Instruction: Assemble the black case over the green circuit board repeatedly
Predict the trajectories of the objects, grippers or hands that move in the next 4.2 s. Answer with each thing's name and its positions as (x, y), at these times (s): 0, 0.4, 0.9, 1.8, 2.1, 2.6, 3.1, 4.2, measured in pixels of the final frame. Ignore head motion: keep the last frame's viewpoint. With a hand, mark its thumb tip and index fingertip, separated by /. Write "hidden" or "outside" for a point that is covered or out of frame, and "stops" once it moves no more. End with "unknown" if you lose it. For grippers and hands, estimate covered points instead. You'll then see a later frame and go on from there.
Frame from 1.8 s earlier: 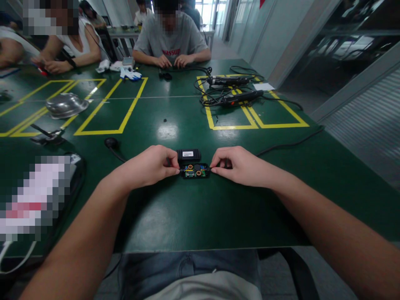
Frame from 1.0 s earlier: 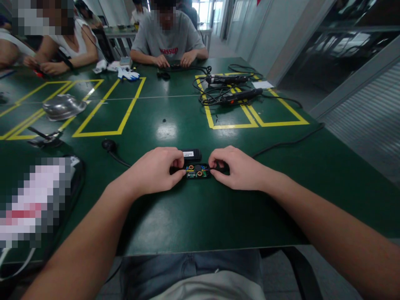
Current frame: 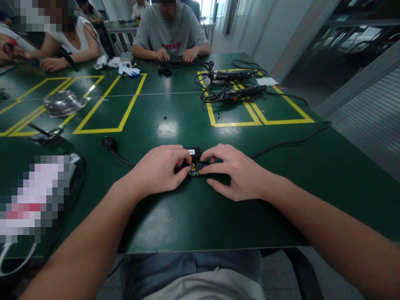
black case cover with white label: (193, 152) (193, 152) (193, 152) (197, 151) (190, 152) (197, 163) (199, 167) (197, 154)
left hand: (187, 169)/(186, 170) (194, 175)/(194, 168) (193, 175)/(188, 173) (191, 165)/(196, 161) (186, 154)/(189, 149) (191, 170)/(199, 158) (192, 175)/(200, 164) (192, 163)/(194, 154)
right hand: (207, 181)/(199, 176) (204, 187)/(199, 179) (195, 189)/(196, 177) (209, 174)/(206, 163) (214, 166)/(203, 151) (218, 164)/(202, 150) (203, 177)/(204, 167) (204, 172)/(209, 155)

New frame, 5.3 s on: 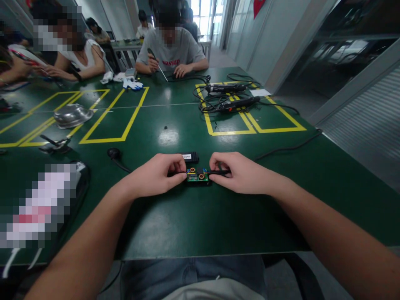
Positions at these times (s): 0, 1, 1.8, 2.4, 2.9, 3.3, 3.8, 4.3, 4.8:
black case cover with white label: (188, 157) (187, 157) (195, 171) (196, 172) (196, 170) (192, 159) stops
left hand: (187, 176)/(182, 178) (181, 161)/(186, 155) (191, 179)/(199, 169) (193, 179)/(200, 169) (190, 177)/(198, 163) (187, 165)/(191, 159) (184, 175)/(183, 175) (183, 176)/(181, 179) (180, 177)/(179, 178)
right hand: (210, 178)/(214, 175) (211, 176)/(212, 176) (204, 181)/(199, 169) (203, 180)/(200, 171) (202, 180)/(200, 155) (202, 179)/(206, 168) (210, 177)/(212, 176) (208, 176)/(213, 175) (215, 175)/(213, 175)

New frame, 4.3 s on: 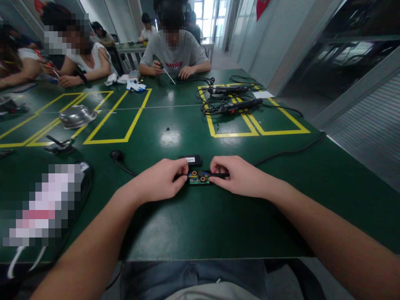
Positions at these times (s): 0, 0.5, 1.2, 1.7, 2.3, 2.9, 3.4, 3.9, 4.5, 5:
black case cover with white label: (191, 161) (191, 161) (191, 160) (198, 168) (199, 176) (200, 176) stops
left hand: (185, 178)/(183, 180) (182, 178)/(181, 179) (184, 168)/(189, 163) (191, 176)/(198, 163) (192, 183)/(199, 174) (193, 185)/(199, 175) (193, 185)/(200, 174) (196, 185)/(199, 177) (205, 185)/(201, 174) (203, 186)/(201, 177)
right hand: (209, 178)/(215, 177) (217, 177)/(215, 177) (215, 179)/(214, 179) (222, 173)/(211, 165) (206, 185)/(205, 176) unknown

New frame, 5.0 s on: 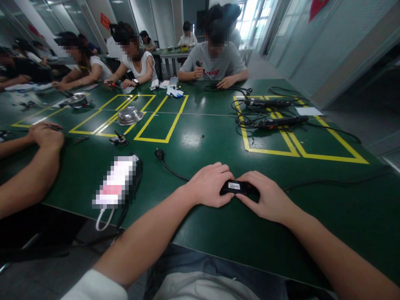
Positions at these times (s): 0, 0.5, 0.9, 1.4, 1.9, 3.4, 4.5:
black case cover with white label: (234, 187) (232, 185) (230, 186) (231, 184) (232, 184) (223, 168) (223, 168)
left hand: (233, 194)/(231, 185) (229, 193)/(228, 184) (225, 193)/(225, 185) (228, 194)/(229, 184) (228, 192)/(226, 183) (221, 187)/(217, 186) (216, 183)/(215, 187)
right hand: (237, 191)/(236, 187) (235, 192)/(233, 187) (233, 192)/(231, 186) (236, 191)/(233, 181) (239, 190)/(236, 184) (243, 188)/(242, 188) (248, 187)/(250, 193)

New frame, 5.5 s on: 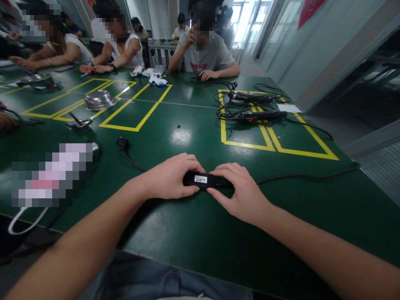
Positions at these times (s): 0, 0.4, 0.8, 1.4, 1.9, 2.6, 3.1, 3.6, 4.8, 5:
black case cover with white label: (201, 180) (201, 179) (201, 180) (192, 161) (194, 161) (194, 161) (193, 160) (200, 179) stops
left hand: (196, 188)/(204, 177) (197, 188)/(204, 178) (198, 187)/(205, 177) (192, 168)/(193, 161) (193, 186)/(187, 181) (184, 181)/(181, 183) (191, 166)/(197, 158) (197, 189)/(202, 178) (200, 189)/(207, 178) (201, 188)/(207, 178)
right hand: (210, 187)/(208, 179) (210, 187)/(208, 178) (211, 188)/(209, 177) (215, 184)/(214, 185) (215, 184)/(216, 185) (217, 183)/(219, 188) (217, 181)/(218, 175) (209, 188)/(208, 176) (211, 188)/(210, 179) (211, 187)/(211, 179)

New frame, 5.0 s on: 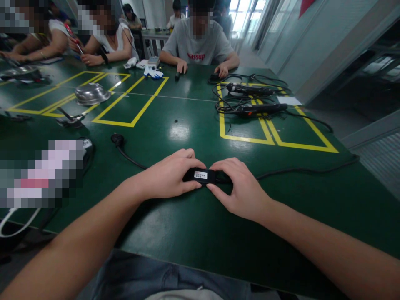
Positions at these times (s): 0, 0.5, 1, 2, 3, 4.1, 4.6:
black case cover with white label: (201, 175) (188, 154) (193, 157) (193, 157) (201, 176) stops
left hand: (199, 184)/(206, 174) (185, 162)/(189, 151) (187, 179)/(184, 178) (187, 175)/(181, 177) (200, 182)/(207, 170) (200, 185)/(205, 174) (200, 184)/(204, 176)
right hand: (210, 183)/(210, 174) (215, 180)/(214, 176) (215, 180)/(214, 181) (219, 176)/(215, 181) (214, 185)/(212, 165) (206, 184)/(206, 176) (206, 184)/(206, 176)

